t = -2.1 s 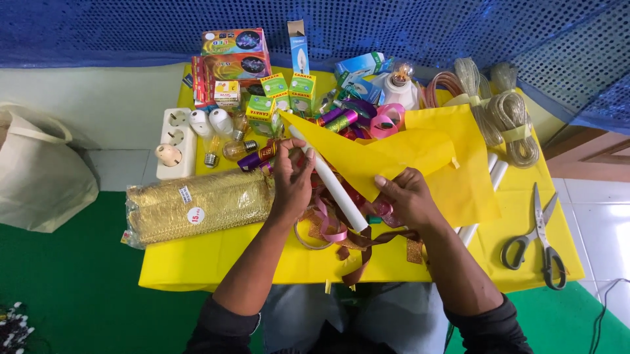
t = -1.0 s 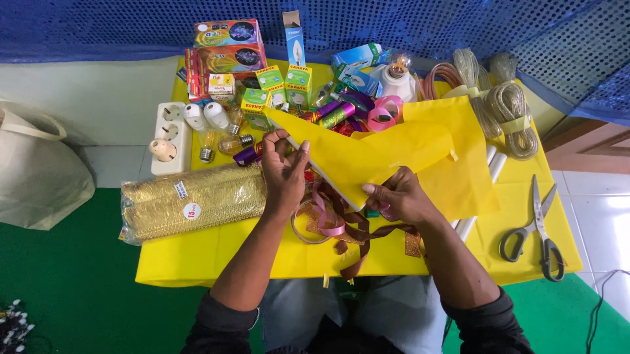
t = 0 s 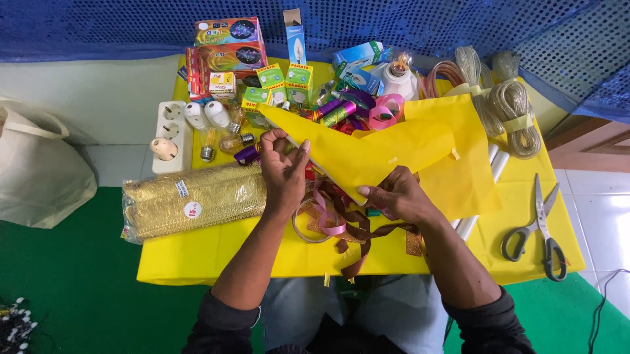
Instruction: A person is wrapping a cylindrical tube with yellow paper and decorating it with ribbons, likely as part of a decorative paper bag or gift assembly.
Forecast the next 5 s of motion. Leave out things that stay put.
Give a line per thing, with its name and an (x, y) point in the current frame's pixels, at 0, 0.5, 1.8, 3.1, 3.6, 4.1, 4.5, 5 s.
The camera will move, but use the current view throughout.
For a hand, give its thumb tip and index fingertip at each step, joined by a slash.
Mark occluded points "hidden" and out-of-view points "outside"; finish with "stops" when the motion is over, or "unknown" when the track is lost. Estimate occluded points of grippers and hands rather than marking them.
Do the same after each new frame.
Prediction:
white candle: (317, 168) (317, 168) (318, 168) (315, 168) (315, 168) (306, 158) (298, 150) (287, 139)
small yellow wrapping paper sheet: (336, 155) (335, 156) (338, 153) (333, 152) (332, 152) (325, 145) (319, 140) (320, 142)
right hand: (355, 190)/(368, 211) (359, 190)/(370, 210) (360, 189)/(356, 192) (361, 189)/(362, 202) (363, 189)/(359, 196) (363, 187)/(355, 179) (365, 189)/(355, 172) (358, 173)/(364, 174)

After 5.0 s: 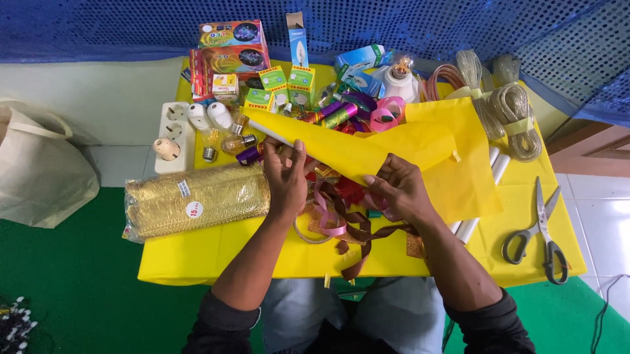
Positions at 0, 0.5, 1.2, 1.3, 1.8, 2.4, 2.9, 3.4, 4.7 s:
white candle: (288, 142) (275, 143) (291, 150) (293, 151) (304, 156) (326, 139) (315, 160) (313, 158) hidden
small yellow wrapping paper sheet: (321, 145) (310, 144) (293, 142) (291, 140) (299, 144) (326, 149) (301, 173) (304, 166) (307, 148)
left hand: (299, 141)/(290, 132) (290, 143)/(276, 134) (293, 148)/(278, 132) (292, 149)/(279, 131) (294, 145)/(287, 137) (278, 138)/(279, 137) (312, 173)/(320, 128) (323, 174)/(317, 142) (302, 163)/(305, 152)
right hand: (358, 175)/(365, 176) (370, 173)/(379, 158) (364, 177)/(363, 165) (364, 179)/(364, 166) (368, 177)/(366, 166) (393, 170)/(394, 153) (381, 177)/(378, 161) (382, 175)/(376, 164) (377, 179)/(373, 169)

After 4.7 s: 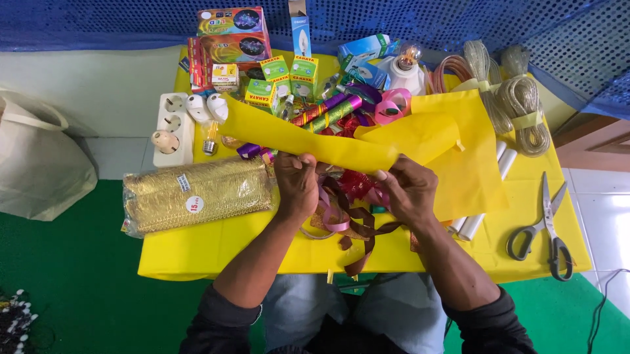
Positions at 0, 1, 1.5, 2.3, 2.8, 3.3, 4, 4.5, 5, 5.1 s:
white candle: hidden hidden hidden hidden hidden (289, 142) (269, 150) hidden hidden hidden
small yellow wrapping paper sheet: (309, 142) (310, 149) (308, 151) (309, 148) (307, 147) (304, 145) (301, 150) (299, 152) (299, 136) (304, 133)
left hand: (304, 156)/(308, 145) (334, 164)/(321, 143) (330, 162)/(318, 140) (324, 151)/(315, 133) (321, 147)/(315, 136) (327, 150)/(321, 134) (334, 154)/(315, 143) (338, 158)/(318, 140) (328, 160)/(326, 133) (331, 160)/(331, 131)
right hand: (381, 173)/(377, 164) (387, 162)/(387, 150) (383, 164)/(382, 161) (379, 166)/(381, 157) (377, 165)/(379, 161) (374, 170)/(379, 164) (374, 167)/(377, 157) (377, 166)/(379, 160) (375, 181)/(369, 173) (374, 183)/(366, 177)

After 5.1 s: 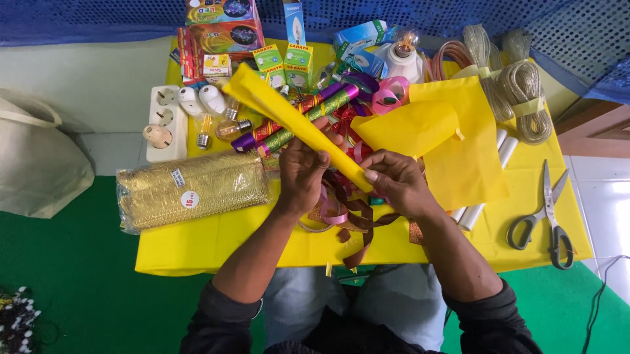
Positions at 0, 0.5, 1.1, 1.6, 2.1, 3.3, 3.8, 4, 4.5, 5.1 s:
left hand: (327, 153)/(326, 123) (328, 155)/(324, 117) (322, 135)/(322, 124) (328, 138)/(323, 127) (309, 133)/(316, 137) (308, 144)/(309, 130) (316, 129)/(309, 117) (312, 129)/(301, 113) stops
right hand: (371, 176)/(363, 169) (361, 179)/(355, 163) (365, 155)/(354, 139) (342, 147)/(335, 122) (342, 143)/(337, 124) (338, 141)/(337, 121) (336, 141)/(331, 124) (338, 140)/(334, 123) (338, 140)/(332, 121) (339, 141)/(335, 127)

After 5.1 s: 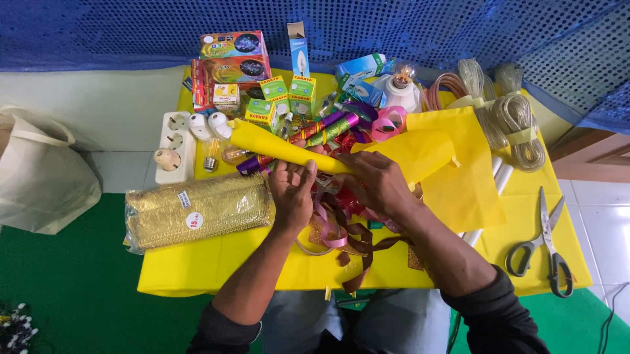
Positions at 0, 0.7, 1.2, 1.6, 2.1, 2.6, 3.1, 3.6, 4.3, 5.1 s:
small yellow wrapping paper sheet: (294, 152) (291, 151) (296, 153) (302, 153) (306, 155) (303, 156) (304, 155) (313, 158) (315, 162) (315, 164)
left hand: (314, 163)/(305, 143) (312, 163)/(304, 144) (313, 166)/(309, 144) (309, 164)/(306, 137) (307, 166)/(309, 136) (305, 166)/(307, 136) (305, 164)/(307, 136) (312, 166)/(319, 140) (316, 173)/(329, 155) (327, 177)/(326, 156)
right hand: (341, 174)/(337, 160) (337, 178)/(334, 163) (342, 182)/(338, 171) (340, 183)/(340, 181) (331, 190)/(331, 189) (334, 192)/(331, 189) (333, 191)/(331, 189) (348, 156)/(344, 154) (319, 154)/(317, 142) (324, 155)/(321, 152)

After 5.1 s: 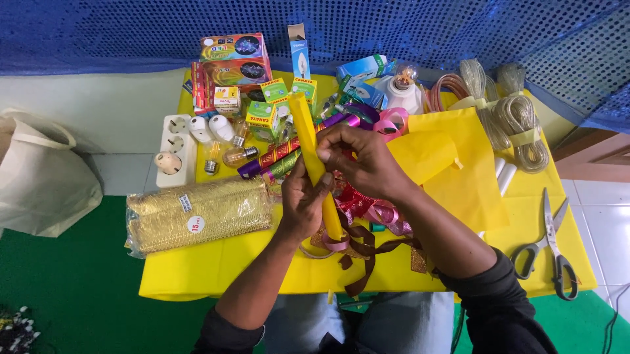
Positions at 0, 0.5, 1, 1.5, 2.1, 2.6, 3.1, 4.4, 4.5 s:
small yellow wrapping paper sheet: (316, 165) (318, 165) (310, 165) (289, 157) (283, 152) stops
left hand: (329, 179)/(328, 157) (332, 181)/(333, 165) (317, 173)/(322, 155) (294, 167)/(292, 135) (295, 164)/(305, 164) (289, 162)/(303, 172) (295, 164)/(304, 155) (312, 165)/(288, 138) (310, 164)/(289, 141)
right hand: (325, 156)/(323, 153) (321, 156)/(318, 153) (325, 149)/(317, 151) (323, 185)/(317, 183) (321, 180)/(321, 168) (323, 175)/(317, 157) (321, 172)/(315, 148) (336, 181)/(324, 156) (334, 181)/(323, 153)

